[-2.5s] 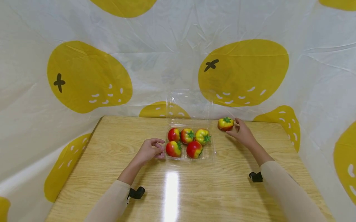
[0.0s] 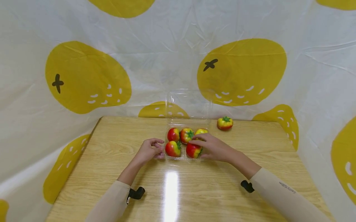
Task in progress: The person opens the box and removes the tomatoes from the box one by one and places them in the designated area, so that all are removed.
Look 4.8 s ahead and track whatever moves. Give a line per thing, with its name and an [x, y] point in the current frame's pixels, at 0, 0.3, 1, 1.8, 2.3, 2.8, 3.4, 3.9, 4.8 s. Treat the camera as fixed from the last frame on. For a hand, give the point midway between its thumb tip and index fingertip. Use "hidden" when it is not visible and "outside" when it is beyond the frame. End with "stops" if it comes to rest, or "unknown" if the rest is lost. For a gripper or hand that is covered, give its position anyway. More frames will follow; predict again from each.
red and yellow tomato: [194, 150] [194, 150] [193, 150] [193, 149] [192, 149] [193, 148] [200, 144] [209, 141] [228, 134]
right hand: [198, 151] [196, 153] [194, 153] [194, 152] [193, 152] [195, 151] [202, 147] [212, 142] [231, 136]

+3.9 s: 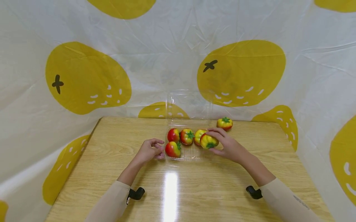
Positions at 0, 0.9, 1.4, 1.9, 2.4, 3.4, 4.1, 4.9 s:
red and yellow tomato: [209, 141] [228, 135] [235, 130] [240, 123] [246, 121] [247, 124] [243, 126] [242, 126]
right hand: [212, 143] [231, 136] [238, 131] [243, 124] [249, 120] [252, 122] stops

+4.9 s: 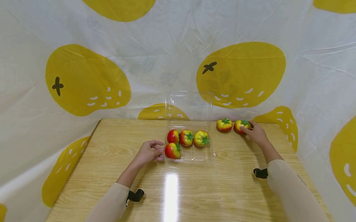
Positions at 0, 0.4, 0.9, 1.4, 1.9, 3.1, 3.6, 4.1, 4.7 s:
right hand: [249, 124] [249, 125] [249, 125] [249, 125] [251, 125] [234, 126] [218, 131] [207, 136] [203, 140]

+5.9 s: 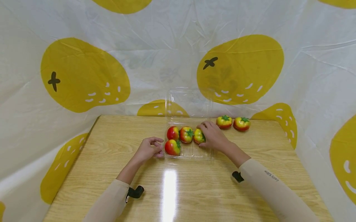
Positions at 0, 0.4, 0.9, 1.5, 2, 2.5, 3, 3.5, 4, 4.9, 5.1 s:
red and yellow tomato: [201, 136] [201, 136] [201, 134] [204, 133] [207, 133] [215, 133] [224, 134] [233, 134] [245, 133] [257, 127] [260, 127]
right hand: [202, 137] [202, 137] [203, 135] [205, 135] [208, 134] [214, 135] [224, 135] [235, 135] [247, 134] [259, 127] [261, 126]

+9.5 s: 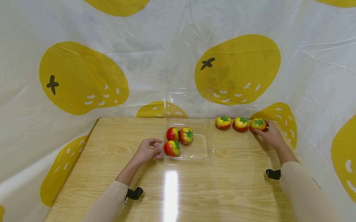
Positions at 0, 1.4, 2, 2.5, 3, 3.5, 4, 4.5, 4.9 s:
right hand: [266, 124] [259, 125] [235, 131] [214, 134] [199, 135] [193, 135] [189, 137] stops

